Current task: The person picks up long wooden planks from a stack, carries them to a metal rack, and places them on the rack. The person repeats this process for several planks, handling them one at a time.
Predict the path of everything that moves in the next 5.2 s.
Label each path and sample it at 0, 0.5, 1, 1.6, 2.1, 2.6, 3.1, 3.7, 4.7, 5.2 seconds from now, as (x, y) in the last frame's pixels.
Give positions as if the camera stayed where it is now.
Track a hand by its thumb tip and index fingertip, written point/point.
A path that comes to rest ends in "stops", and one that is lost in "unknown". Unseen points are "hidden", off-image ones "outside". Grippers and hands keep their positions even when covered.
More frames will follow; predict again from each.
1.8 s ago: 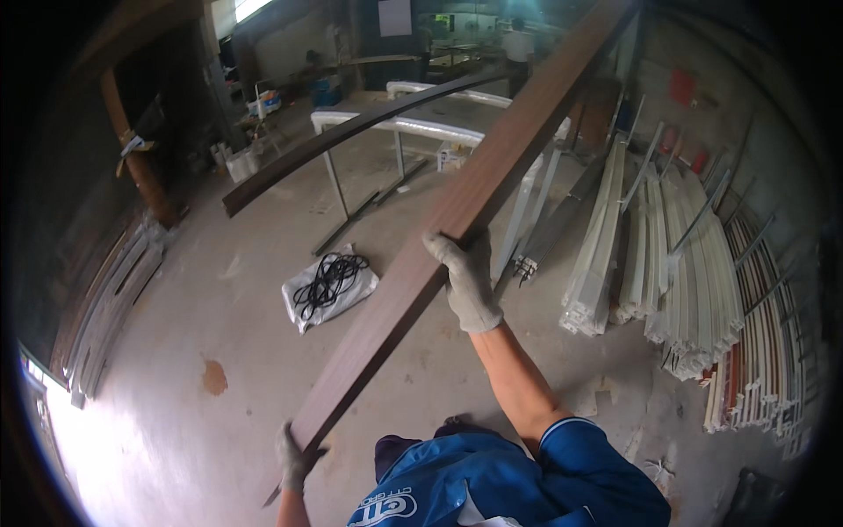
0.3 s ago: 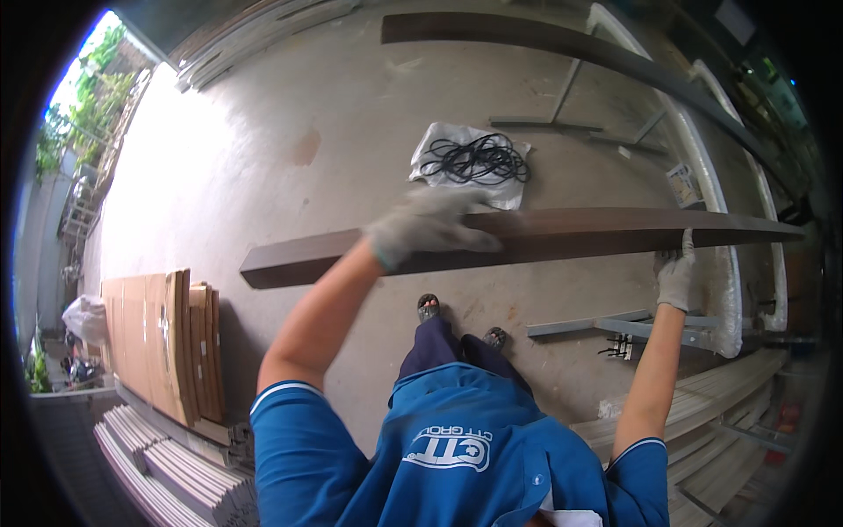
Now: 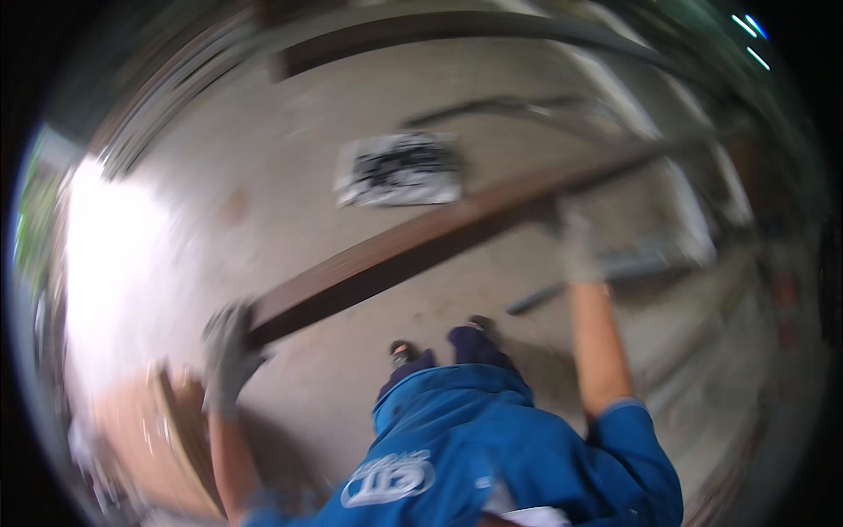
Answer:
brown wood-grain plank: (487, 211) (479, 215) (406, 214) (407, 244) (361, 275) (332, 314) (334, 316) (329, 315) (304, 314) (292, 329)
brown wood-grain plank: (491, 224) (480, 226) (425, 250) (425, 263) (320, 280) stops
left hand: (263, 357)/(245, 302) (251, 351)/(237, 299) (230, 329)/(231, 284) (252, 349)/(241, 298) (243, 370)/(232, 321) (242, 414)/(246, 356) (244, 420)/(252, 362) (243, 412)/(253, 356) (235, 394)/(256, 348) (232, 391)/(254, 348)
right hand: (559, 203)/(552, 193) (486, 228)/(464, 214) (507, 223)/(487, 212) (511, 224)/(489, 217) (416, 296)/(432, 293) (321, 390)/(304, 368) (344, 376)/(321, 361) (366, 349)/(346, 321) (336, 330)/(310, 313) (319, 326)/(291, 323)

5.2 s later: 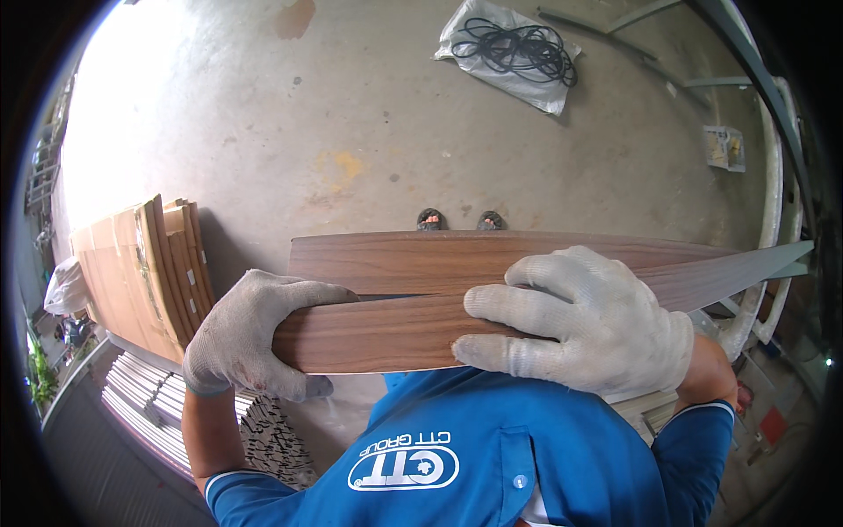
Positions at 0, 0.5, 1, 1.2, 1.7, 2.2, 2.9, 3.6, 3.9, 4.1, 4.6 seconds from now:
brown wood-grain plank: (454, 329) (487, 322) (450, 314) (466, 314) (433, 304) (470, 278) (697, 232) (697, 230) (624, 218) (560, 253) (562, 329)
brown wood-grain plank: (494, 254) (494, 254) (494, 254) (494, 254) (494, 254) (662, 292) (745, 316) (725, 285) (546, 278) stops
left hand: (316, 387)/(343, 300) (306, 380)/(337, 295) (323, 387)/(344, 300) (325, 388)/(346, 305) (327, 387)/(343, 304) (310, 362)/(304, 280) (282, 356)/(278, 273) (287, 281)/(280, 215) (302, 296)/(290, 246) (300, 369)/(295, 295) (354, 414)/(368, 361)
right hand: (518, 362)/(478, 347) (507, 370)/(484, 271) (462, 355)/(456, 298) (477, 343)/(457, 292) (454, 340)/(458, 299) (541, 338)/(528, 278) (745, 292)/(741, 273) (731, 269)/(727, 256) (726, 294)/(711, 279) (746, 312)/(739, 290) (732, 319)/(732, 309)

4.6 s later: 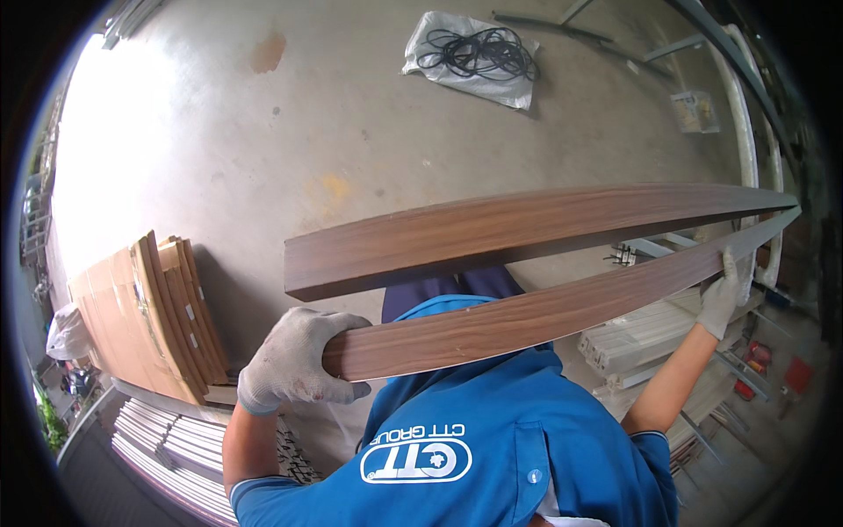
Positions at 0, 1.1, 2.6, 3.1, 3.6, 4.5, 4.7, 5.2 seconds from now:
brown wood-grain plank: (566, 310) (504, 343) (589, 268) (668, 240) (668, 240) (716, 254) (723, 264) (723, 242)
brown wood-grain plank: (540, 220) (540, 220) (540, 220) (721, 207) (750, 232) (706, 224) (710, 231) (713, 216)
left hand: (356, 390)/(367, 334) (358, 394)/(364, 334) (360, 341)/(339, 288) (319, 265)/(301, 197) (296, 289)/(276, 220) unknown
right hand: (732, 249)/(729, 242) (519, 366)/(500, 353) (651, 228)/(678, 191) (726, 193)/(712, 202) (736, 217)/(713, 227) (687, 235)/(687, 246) (711, 243)/(702, 237) (697, 210)/(694, 223)

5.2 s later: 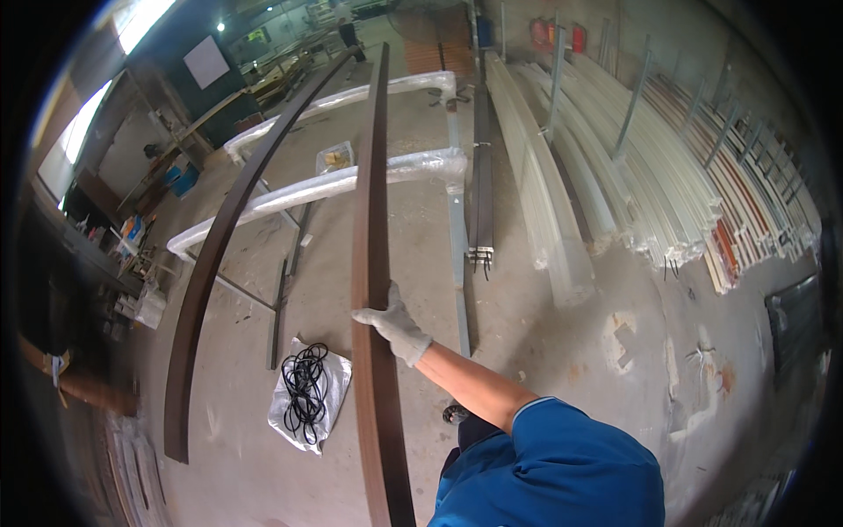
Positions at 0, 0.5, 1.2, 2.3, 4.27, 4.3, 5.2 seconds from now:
brown wood-grain plank: (379, 263) (346, 240) (314, 248) (345, 111) stops
brown wood-grain plank: (367, 263) (336, 240) (307, 244) (341, 111) stops
tied bundle of gray-brown planks: (481, 152) (481, 152) (481, 152) (481, 152) (469, 223) (469, 222) (492, 230)
right hand: (356, 314)/(383, 283) (317, 278)/(355, 257) (302, 282)/(319, 264) (568, 325)/(570, 329) (491, 275)/(480, 276) (491, 274)/(480, 275) (521, 275)/(512, 275)

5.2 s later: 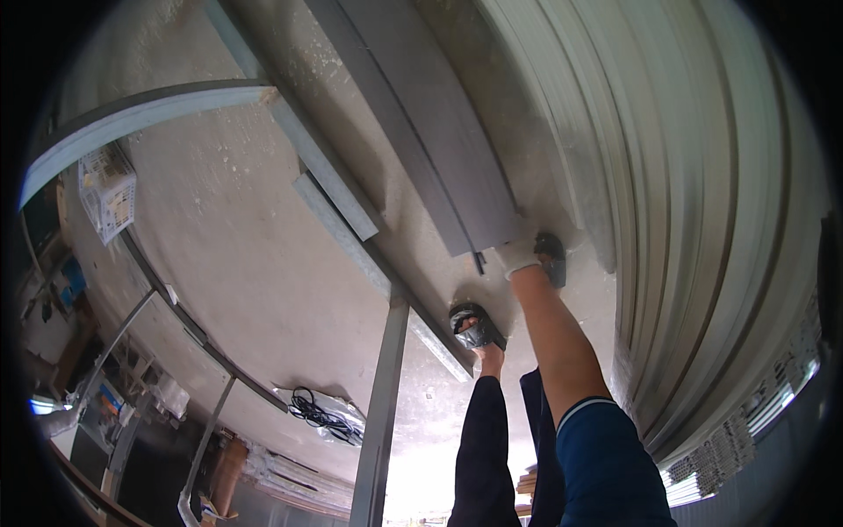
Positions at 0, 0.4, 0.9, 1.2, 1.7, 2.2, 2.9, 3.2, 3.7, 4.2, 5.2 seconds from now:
tied bundle of gray-brown planks: (402, 79) (429, 39) outside stops
right hand: (524, 200)/(500, 192) (550, 203)/(539, 192) (505, 301)/(495, 305) (546, 367)/(537, 349) (668, 419)/(653, 406) (686, 436)/(673, 410) (728, 436)/(724, 372) unknown

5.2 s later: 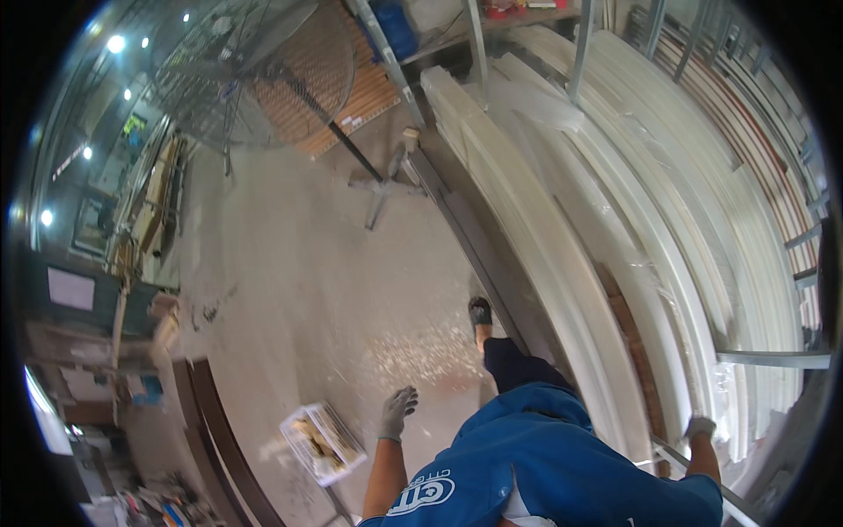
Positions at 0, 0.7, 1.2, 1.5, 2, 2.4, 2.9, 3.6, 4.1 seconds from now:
tied bundle of gray-brown planks: (507, 283) (507, 283) (507, 283) (477, 291) (501, 280) (522, 350) stops
left hand: (409, 388)/(415, 389) (406, 204)/(406, 212) (418, 201)/(426, 217) (432, 217)/(444, 225) (449, 205)/(460, 212) (446, 213)/(451, 228) (419, 212)/(420, 221) (468, 187)/(464, 194) (552, 299)/(549, 288)
right hand: (684, 434)/(692, 428) (512, 192)/(528, 180) (535, 191)/(554, 191) (541, 195)/(565, 196) (539, 198)/(566, 197) (536, 196)/(550, 192) (484, 210)/(503, 203) (450, 401)/(450, 405) (447, 467)/(443, 463)

